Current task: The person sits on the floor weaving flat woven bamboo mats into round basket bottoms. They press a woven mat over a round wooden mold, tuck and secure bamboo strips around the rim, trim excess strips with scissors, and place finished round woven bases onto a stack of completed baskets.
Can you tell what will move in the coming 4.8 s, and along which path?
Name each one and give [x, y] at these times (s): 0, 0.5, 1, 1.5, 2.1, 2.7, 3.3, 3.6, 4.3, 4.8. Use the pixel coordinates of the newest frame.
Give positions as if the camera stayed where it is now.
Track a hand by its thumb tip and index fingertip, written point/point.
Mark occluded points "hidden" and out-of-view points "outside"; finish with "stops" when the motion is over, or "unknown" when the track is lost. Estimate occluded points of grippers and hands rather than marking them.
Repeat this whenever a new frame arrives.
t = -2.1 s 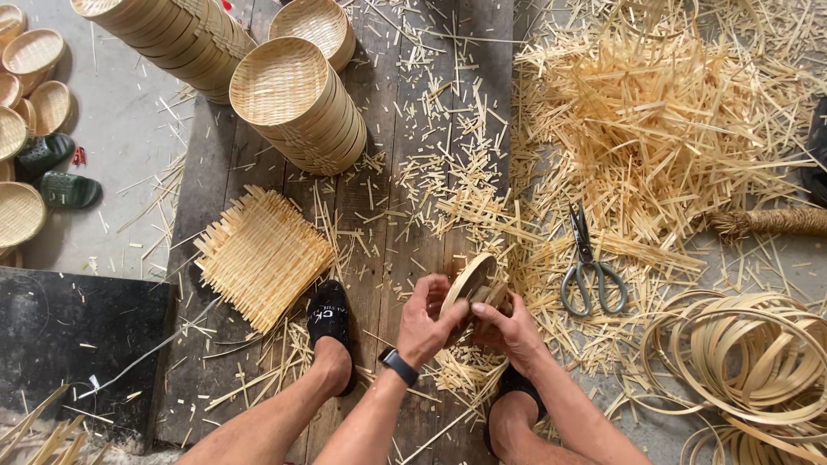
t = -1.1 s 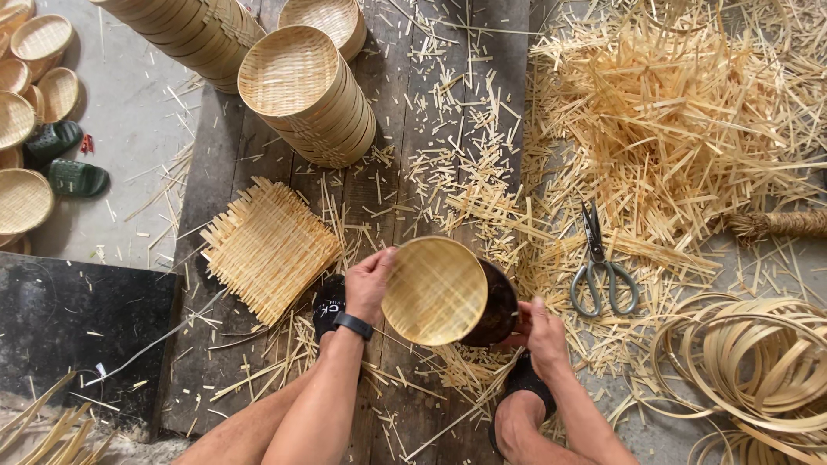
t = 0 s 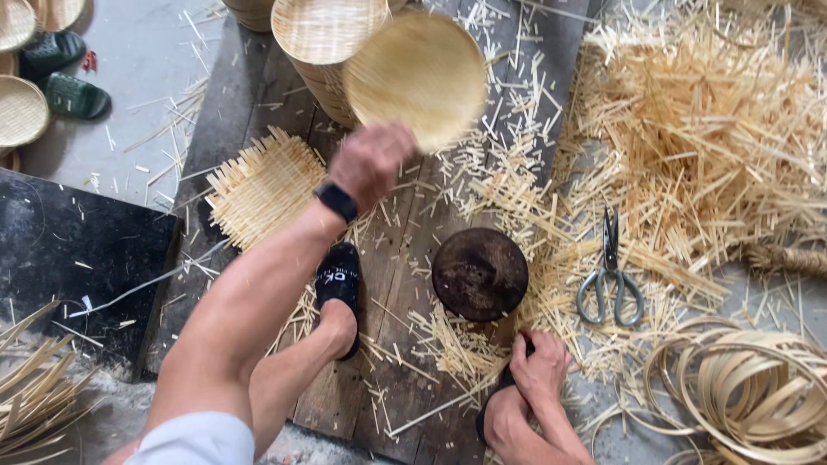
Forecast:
round woven bamboo basket: [415, 81] [327, 2] [327, 7] [321, 18] stops
woven bamboo mat: [266, 187] [266, 187] [266, 187] [277, 198] [450, 230] [478, 280] [476, 277] [480, 274] [469, 258] [461, 257]
left hand: [392, 144]/[408, 140] [343, 61]/[344, 68] [349, 72]/[344, 49] [314, 260]/[287, 211] [420, 259]/[431, 255] [426, 272]/[405, 253] [428, 265]/[411, 247] [444, 315]/[483, 286] [433, 311]/[460, 276] [428, 305]/[455, 272]
right hand: [520, 338]/[523, 333] [518, 350]/[523, 342] [519, 347]/[524, 342] [518, 341]/[522, 338] [535, 314]/[529, 311] [506, 288]/[519, 287] [513, 293]/[522, 288] [515, 293]/[524, 288] [492, 278]/[507, 275] [777, 413]/[801, 409]

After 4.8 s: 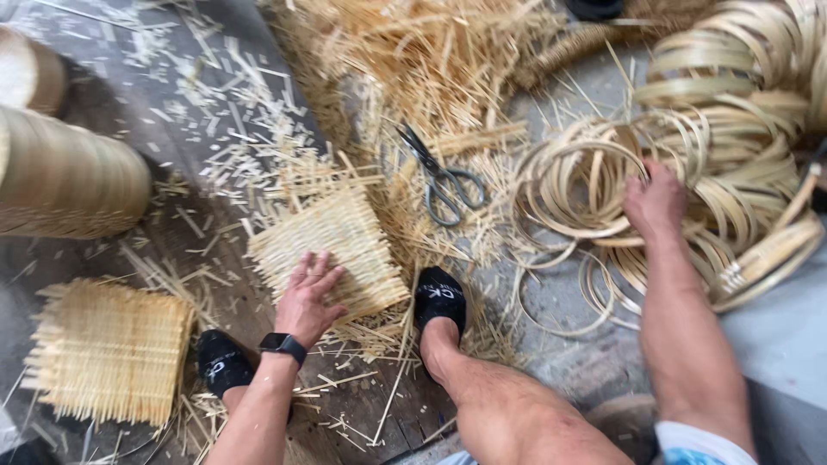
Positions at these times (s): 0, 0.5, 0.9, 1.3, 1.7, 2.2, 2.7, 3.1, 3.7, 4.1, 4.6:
bamboo rim hoop: [597, 174] [607, 157] [504, 160] [461, 366] [439, 356] [350, 283] [355, 272] [365, 282] [355, 245] [347, 247] [341, 250]
left hand: [343, 312]/[342, 269] [367, 261]/[350, 224] [489, 248]/[487, 208] [324, 263]/[394, 264] [301, 243]/[352, 297] [251, 252]/[284, 264] [260, 249]/[280, 271] [287, 246]/[293, 276] [311, 265]/[299, 253] [286, 266]/[275, 255] [261, 279]/[292, 285]
right hand: [632, 177]/[644, 161] [647, 156]/[662, 153] [522, 216]/[518, 202] [388, 320]/[366, 301] [354, 302]/[353, 288] [389, 183]/[390, 220] [401, 183]/[409, 231] [392, 196]/[404, 232] [394, 220]/[397, 212] [391, 213]/[393, 204] [387, 177]/[382, 203]

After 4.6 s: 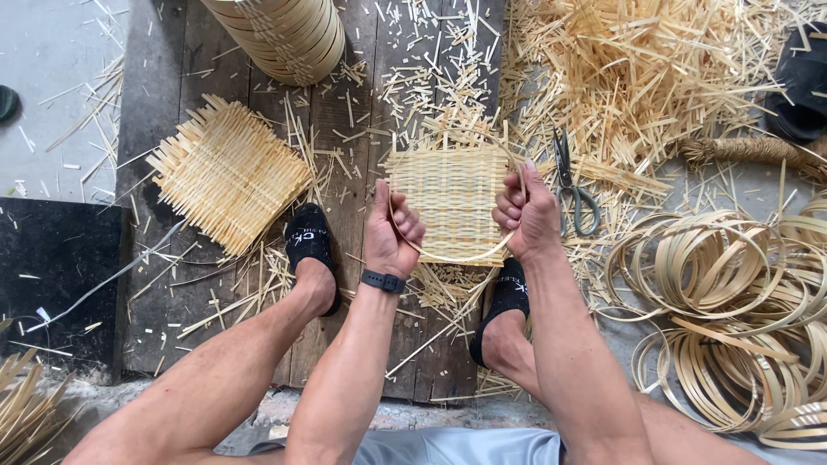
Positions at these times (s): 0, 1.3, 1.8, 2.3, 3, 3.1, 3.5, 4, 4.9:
woven bamboo mat: [448, 204] [448, 204] [448, 204] [448, 204] [448, 204] [448, 204] [462, 189] [464, 196] [449, 214]
bamboo rim hoop: [455, 200] [445, 211] [445, 211] [444, 210] [450, 213] [451, 214] [455, 217] [458, 221] [448, 222]
left hand: [375, 186]/[396, 205] [397, 210]/[392, 197] [400, 212]/[391, 203] [400, 212]/[392, 205] [405, 211]/[397, 208] [405, 212]/[396, 207] [459, 175]/[460, 170] [458, 173]/[458, 174] [464, 198]/[449, 174]
right hand: [533, 162]/[513, 181] [492, 205]/[496, 201] [493, 207]/[497, 199] [490, 206]/[494, 200] [494, 208]/[501, 201] [493, 207]/[500, 200] [424, 266]/[429, 216] [424, 264]/[425, 217] [482, 169]/[486, 182]

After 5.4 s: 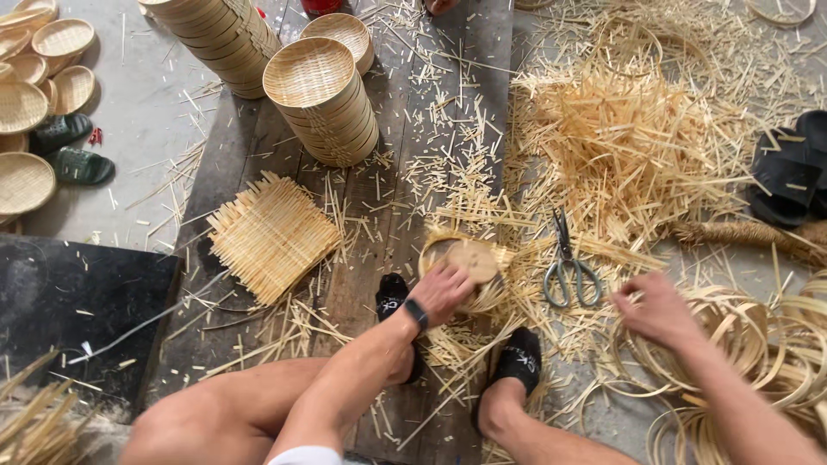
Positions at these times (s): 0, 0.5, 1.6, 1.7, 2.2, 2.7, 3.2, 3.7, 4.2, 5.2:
dark round wooden mold: [468, 271] [452, 285] [459, 290] [459, 291] [461, 296] [459, 293] [457, 297] stops
woven bamboo mat: [465, 275] [455, 280] [462, 285] [461, 286] [462, 289] [460, 286] [459, 290] stops
metal scissors: [567, 262] [564, 270] [525, 290] [526, 288] [520, 285] [515, 284] [516, 290] [519, 289] [518, 290] [510, 289]
left hand: [464, 293]/[470, 280] [485, 305]/[448, 259] [472, 326]/[464, 268] [471, 325]/[464, 269] [452, 332]/[481, 281] [470, 322]/[458, 263] [446, 329]/[471, 275] [468, 327]/[467, 269] [451, 336]/[481, 293] [476, 328]/[458, 269]
right hand: [614, 299]/[624, 302] [554, 305]/[581, 293] [551, 304]/[557, 303] [544, 304]/[559, 301] [533, 307]/[553, 295] [530, 308]/[550, 298] [536, 301]/[549, 299] [536, 303]/[552, 295] [532, 308]/[553, 293] [521, 316]/[542, 292]

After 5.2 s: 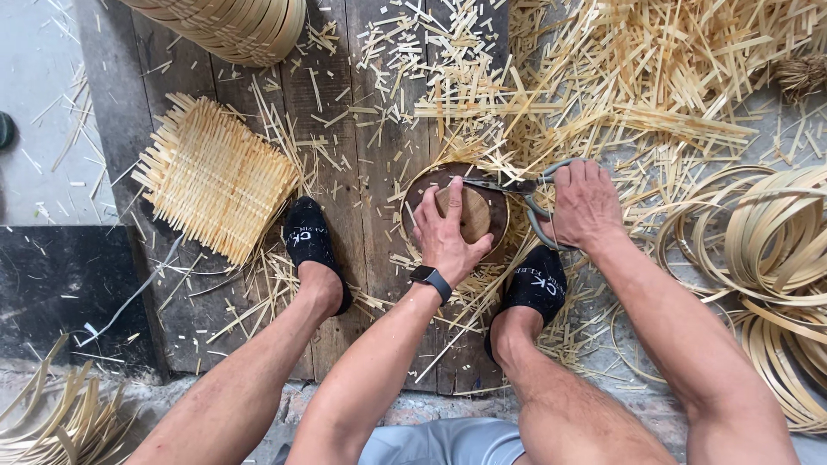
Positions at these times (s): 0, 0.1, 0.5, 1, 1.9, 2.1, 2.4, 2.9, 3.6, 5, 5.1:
dark round wooden mold: [456, 214] [457, 215] [460, 213] [457, 213] [459, 219] [460, 221] [461, 221] [470, 232] [471, 231] [495, 223] [497, 224]
woven bamboo mat: [456, 214] [457, 215] [457, 214] [455, 214] [457, 219] [459, 222] [459, 222] [471, 229] [474, 225] [473, 200] [476, 201]
metal scissors: [527, 187] [526, 187] [526, 186] [529, 183] [528, 186] [529, 184] [540, 180] [548, 172] stops
left hand: [489, 242]/[459, 178] [486, 240]/[458, 177] [476, 248]/[472, 180] [447, 264]/[482, 202] [471, 268]/[482, 206] [476, 268]/[487, 210] [466, 271]/[488, 216] [476, 170]/[463, 172] [430, 210]/[421, 211] [458, 237]/[448, 212] [471, 235]/[458, 193]
right hand: [543, 215]/[569, 184] [546, 203]/[565, 186] [548, 193]/[565, 182] [554, 186]/[568, 186] [555, 200]/[573, 191] [548, 204]/[572, 186] [558, 198]/[583, 200] [531, 207]/[547, 194] [516, 232]/[517, 224] [481, 226]/[501, 191] [482, 225]/[502, 191]

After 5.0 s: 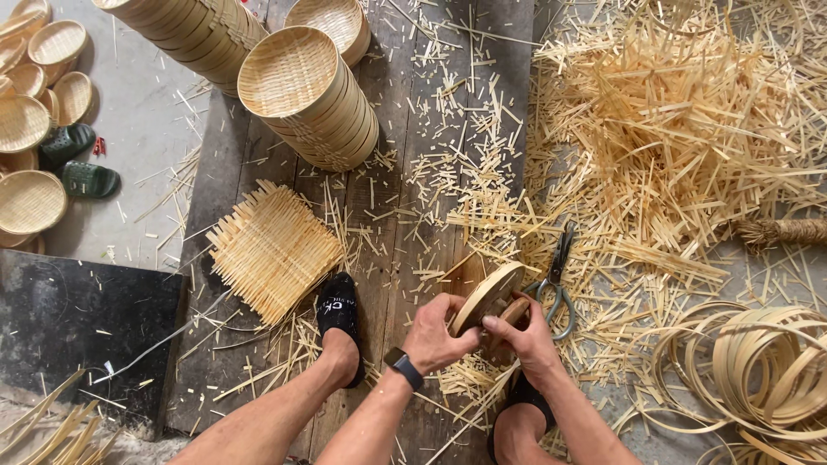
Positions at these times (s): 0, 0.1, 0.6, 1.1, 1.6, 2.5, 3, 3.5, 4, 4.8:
dark round wooden mold: [505, 315] [507, 316] [532, 313] [509, 304] [498, 302] [477, 300] [477, 300] [477, 300] [477, 300] hidden
woven bamboo mat: [486, 297] [489, 297] [440, 285] [443, 290] [466, 288] [269, 56] [281, 67] [275, 80] stops
woven bamboo mat: [274, 251] [274, 251] [274, 251] [274, 251] [274, 251] [274, 251] [274, 251] [280, 243] [256, 242] [477, 301]
left hand: [469, 328]/[463, 305] [482, 326]/[474, 288] [400, 265]/[404, 260] [394, 260]/[398, 256] [485, 315]/[477, 290] [299, 107]/[310, 107] [313, 113]/[323, 117] [324, 289]/[297, 253] [289, 253]/[289, 250] [428, 294]/[411, 277]
right hand: [491, 320]/[511, 295] [492, 320]/[512, 294] [583, 347]/[545, 296] [550, 317]/[522, 321] [511, 350]/[511, 336] [525, 356]/[526, 348] [527, 359]/[528, 350] [522, 351]/[522, 344] [520, 338]/[522, 332] [526, 307]/[533, 299]

